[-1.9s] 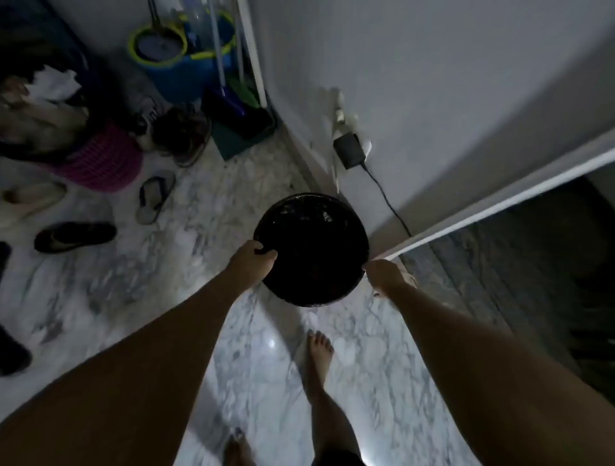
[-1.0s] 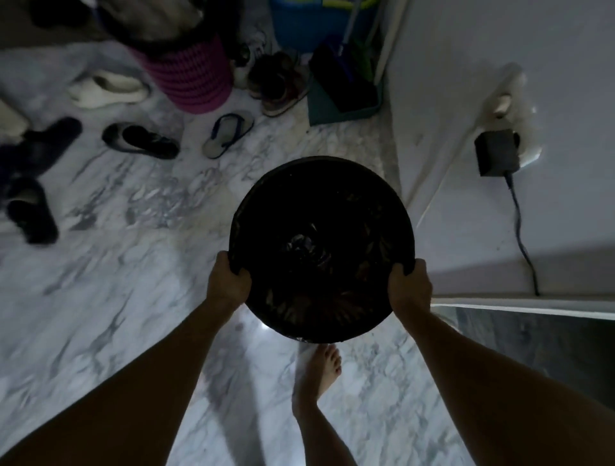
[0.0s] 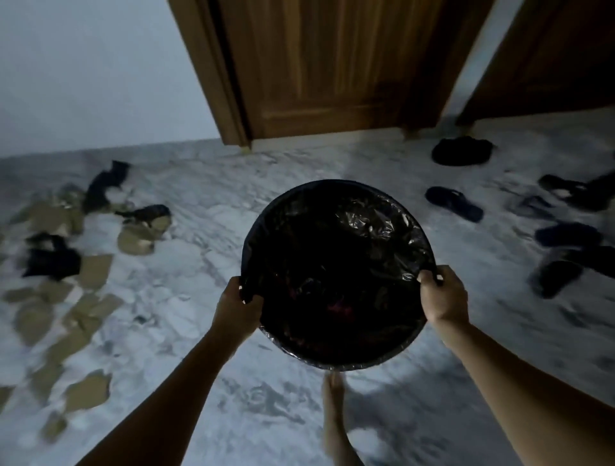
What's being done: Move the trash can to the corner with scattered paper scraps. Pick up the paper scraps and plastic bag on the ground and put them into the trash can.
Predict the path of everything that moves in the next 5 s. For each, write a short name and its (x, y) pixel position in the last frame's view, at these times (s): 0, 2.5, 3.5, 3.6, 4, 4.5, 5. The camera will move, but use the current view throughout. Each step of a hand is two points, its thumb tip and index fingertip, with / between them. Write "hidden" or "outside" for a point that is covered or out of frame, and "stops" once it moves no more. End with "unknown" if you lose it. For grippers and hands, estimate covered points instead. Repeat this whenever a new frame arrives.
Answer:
pink trash can with black liner: (338, 274) (143, 169) stops
bunch of folded cardboard and tape scraps: hidden (92, 263) (101, 239) (102, 235) (99, 226) (79, 196) (62, 199)
bunch of crumpled brown paper and black scraps: hidden (133, 236) (125, 223) (128, 223) (124, 219) (106, 189) (99, 177)
left hand: (257, 295)/(254, 280) (109, 259)/(83, 271) (106, 245)/(102, 250) (108, 242)/(105, 247) (103, 232)/(100, 236) (84, 205)/(81, 207) (68, 206)/(59, 209)
right hand: (423, 271)/(421, 277) (127, 244)/(137, 240) (126, 226)/(127, 218) (134, 227)/(130, 220) (128, 219)/(124, 213) (105, 187)/(110, 187) (92, 178)/(97, 177)

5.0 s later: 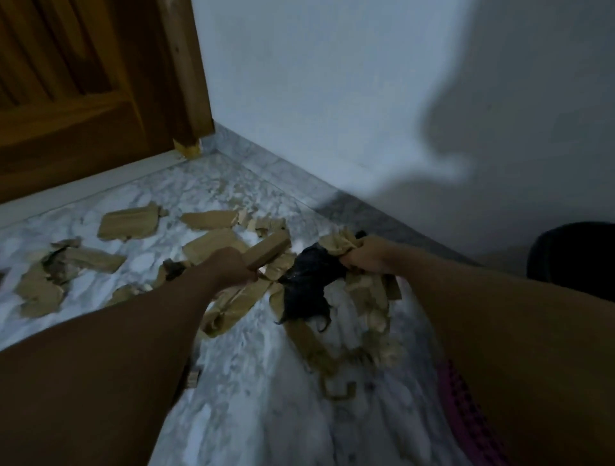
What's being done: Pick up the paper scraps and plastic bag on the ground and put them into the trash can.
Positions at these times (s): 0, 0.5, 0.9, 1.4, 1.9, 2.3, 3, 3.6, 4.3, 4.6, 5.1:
bunch of folded cardboard and tape scraps: (259, 255) (280, 280) (274, 276) (281, 273) (273, 257) (242, 244) (235, 254) (239, 254) stops
bunch of crumpled brown paper and black scraps: (354, 269) (328, 266) (321, 267) (332, 272) (345, 287) (353, 294) (311, 296) (309, 287) (309, 288) (318, 278) (318, 266)
left hand: (256, 277)/(239, 269) (289, 298)/(272, 283) (281, 286)/(255, 263) (295, 286)/(267, 268) (287, 263)/(273, 262) (253, 252)/(234, 252) (261, 259)/(220, 262) (262, 258)/(213, 252) (260, 264)/(211, 248) stops
right hand: (340, 262)/(349, 264) (323, 276)/(327, 251) (321, 267)/(328, 261) (341, 268)/(339, 264) (341, 277)/(346, 266) (324, 261)/(343, 264) (275, 269)/(289, 248) (282, 270)/(288, 256) (281, 269)/(288, 266) (292, 253)/(303, 254) (295, 234)/(308, 236)

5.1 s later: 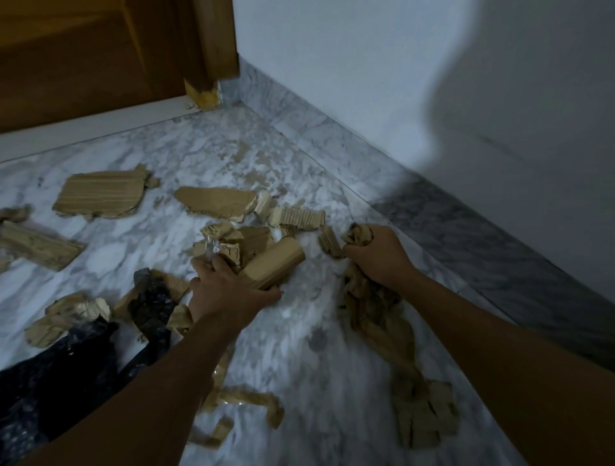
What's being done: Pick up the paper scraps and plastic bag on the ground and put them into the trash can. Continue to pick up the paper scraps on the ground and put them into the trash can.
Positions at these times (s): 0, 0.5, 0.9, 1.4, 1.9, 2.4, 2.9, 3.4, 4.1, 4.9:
bunch of folded cardboard and tape scraps: (255, 264) (257, 265) (256, 266) (258, 267) (250, 272) (289, 202) hidden hidden hidden hidden
bunch of crumpled brown paper and black scraps: (373, 303) (356, 292) (335, 255) (316, 258) (366, 291) (430, 266) outside hidden outside hidden
left hand: (283, 289)/(214, 247) (284, 290)/(224, 259) (284, 289)/(224, 258) (282, 291)/(226, 259) (259, 290)/(229, 264) (313, 201)/(271, 197) unknown
right hand: (339, 243)/(363, 252) (320, 242)/(334, 252) (284, 214)/(299, 184) (274, 234)/(293, 215) (338, 256)/(347, 261) (408, 200)/(421, 207) unknown

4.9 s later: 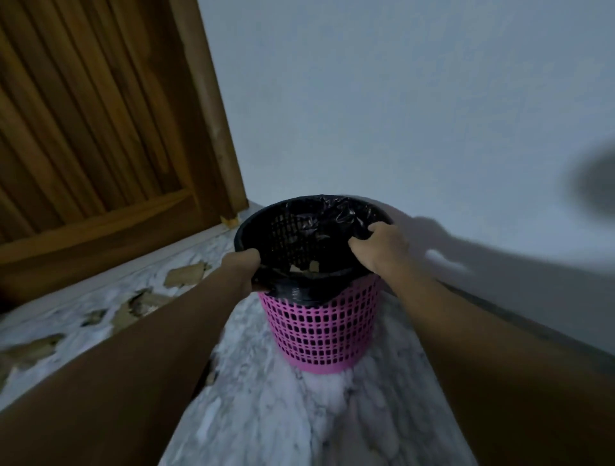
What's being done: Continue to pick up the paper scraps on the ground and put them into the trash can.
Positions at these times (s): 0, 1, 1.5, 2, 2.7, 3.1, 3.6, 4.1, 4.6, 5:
pink trash can with black liner: (317, 281) (267, 271) stops
bunch of corrugated cardboard pieces: hidden (105, 396) (123, 389) (123, 386) (66, 417) (60, 423) (104, 348) (116, 367) (117, 364) (139, 353)
black plastic bag bunched with scraps: (178, 351) (178, 351) (181, 369) (178, 345) (184, 340) (185, 346) (191, 319) (174, 339) (192, 323) (227, 316)
left hand: (258, 263)/(257, 263) (158, 284)/(155, 292) (157, 418)/(145, 404) (129, 398)/(124, 403) (94, 421)/(59, 435) (64, 431)/(50, 432) (121, 334)/(99, 356) (145, 358)/(114, 376) (139, 358)/(122, 366) (159, 352)/(141, 357)
right hand: (346, 238)/(367, 226) (188, 303)/(198, 306) (161, 383)/(180, 347) (173, 338)/(182, 339) (167, 336)/(187, 311) (176, 339)/(192, 327) (174, 311)/(188, 303) (160, 334)/(174, 329) (176, 312)/(183, 308) (211, 307)/(231, 301)

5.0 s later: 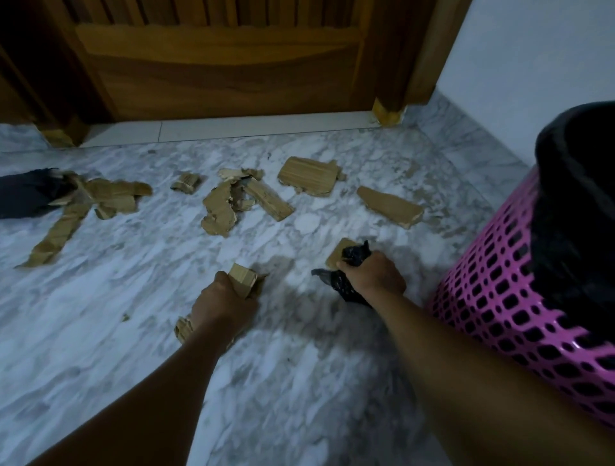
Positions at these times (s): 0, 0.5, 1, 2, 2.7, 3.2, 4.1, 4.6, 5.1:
bunch of corrugated cardboard pieces: (231, 296) (247, 278) (217, 149) (273, 186) (233, 150) (225, 191) (193, 189) (188, 197) (194, 202)
black plastic bag bunched with scraps: (350, 271) (339, 261) (388, 145) (380, 198) (303, 177) (300, 170) (250, 168) (246, 207) (267, 168)
left hand: (255, 294)/(230, 286) (273, 279)/(250, 266) (268, 163)/(241, 170) (294, 195)/(266, 190) (248, 161)/(231, 146) (255, 201)/(227, 189) (219, 200)/(199, 182) (214, 209)/(194, 190) (219, 211)/(196, 196)
right hand: (340, 258)/(368, 258) (335, 253)/(344, 259) (386, 140)/(411, 133) (375, 204)/(389, 202) (294, 181)/(305, 165) (303, 179)/(308, 156) (249, 176)/(253, 163) (245, 211)/(250, 198) (261, 172)/(278, 169)

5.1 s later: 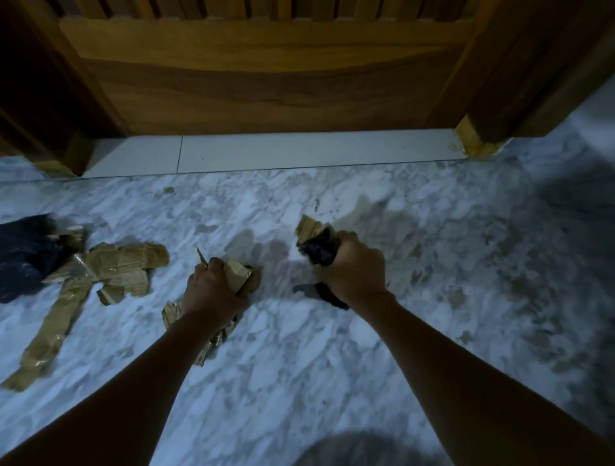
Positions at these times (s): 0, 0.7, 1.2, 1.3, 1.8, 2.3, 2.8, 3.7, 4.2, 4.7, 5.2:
bunch of corrugated cardboard pieces: (221, 298) (237, 304) (266, 307) (268, 307) (263, 309) (258, 309) (273, 294) (260, 294) (289, 283) outside hidden
black plastic bag bunched with scraps: (322, 261) (366, 257) (389, 256) (375, 258) (361, 257) (393, 254) (386, 228) (388, 225) (420, 232) (489, 355) hidden
left hand: (252, 297)/(224, 269) (267, 306)/(242, 276) (295, 310)/(277, 272) (297, 309)/(277, 274) (292, 309)/(271, 277) (287, 309)/(267, 277) (305, 293)/(283, 262) (289, 289)/(270, 262) (319, 275)/(298, 242) outside/(235, 342) unknown
right hand: (311, 256)/(333, 245) (362, 254)/(378, 244) (373, 259)/(392, 246) (365, 261)/(383, 247) (367, 248)/(376, 240) (370, 255)/(394, 248) (366, 225)/(384, 216) (357, 219)/(382, 221) (380, 220)/(407, 224) (407, 324)/(452, 316) unknown

